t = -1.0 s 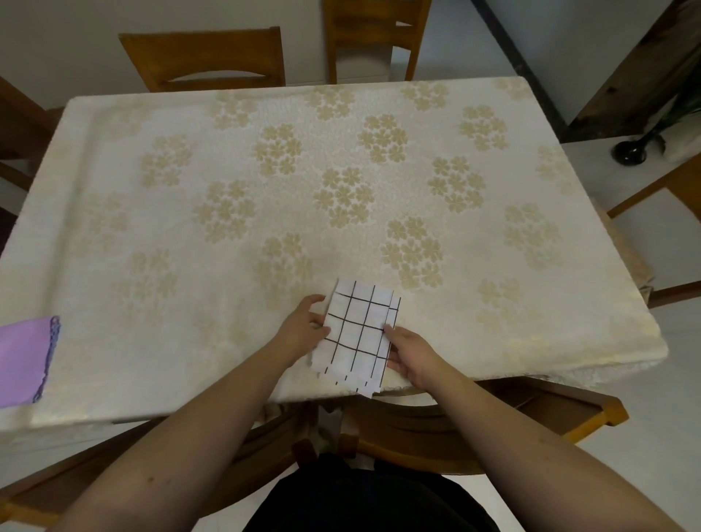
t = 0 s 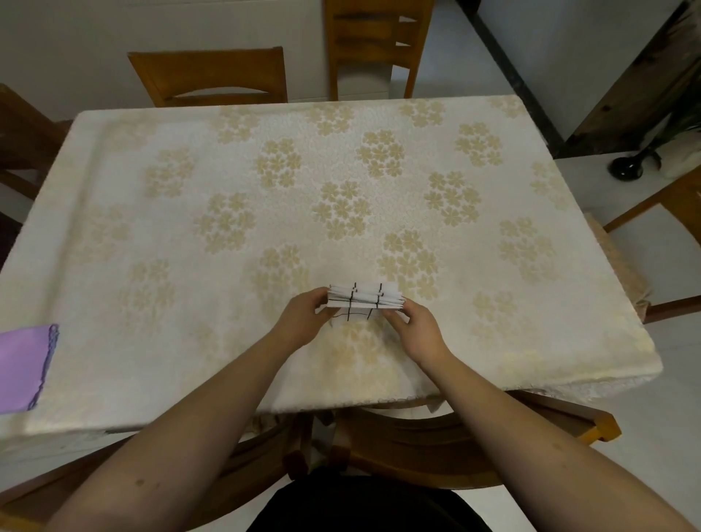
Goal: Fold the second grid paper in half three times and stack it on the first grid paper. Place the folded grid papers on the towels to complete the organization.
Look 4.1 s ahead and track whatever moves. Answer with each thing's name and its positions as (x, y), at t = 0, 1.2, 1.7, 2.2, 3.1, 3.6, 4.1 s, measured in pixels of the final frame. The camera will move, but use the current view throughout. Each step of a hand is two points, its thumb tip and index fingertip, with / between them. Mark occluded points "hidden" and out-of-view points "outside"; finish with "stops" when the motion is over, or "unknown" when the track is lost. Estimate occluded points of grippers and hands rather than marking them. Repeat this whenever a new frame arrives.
folded white grid papers: (365, 301) (308, 326) (258, 355) (93, 406) outside outside outside
left hand: (338, 303)/(341, 296) (255, 322)/(260, 322) (184, 371)/(184, 378) (9, 455)/(27, 445) outside outside outside
right hand: (385, 307)/(377, 299) (364, 310)/(367, 312) (314, 317)/(312, 319) (155, 351)/(154, 354) outside outside outside/(14, 356)

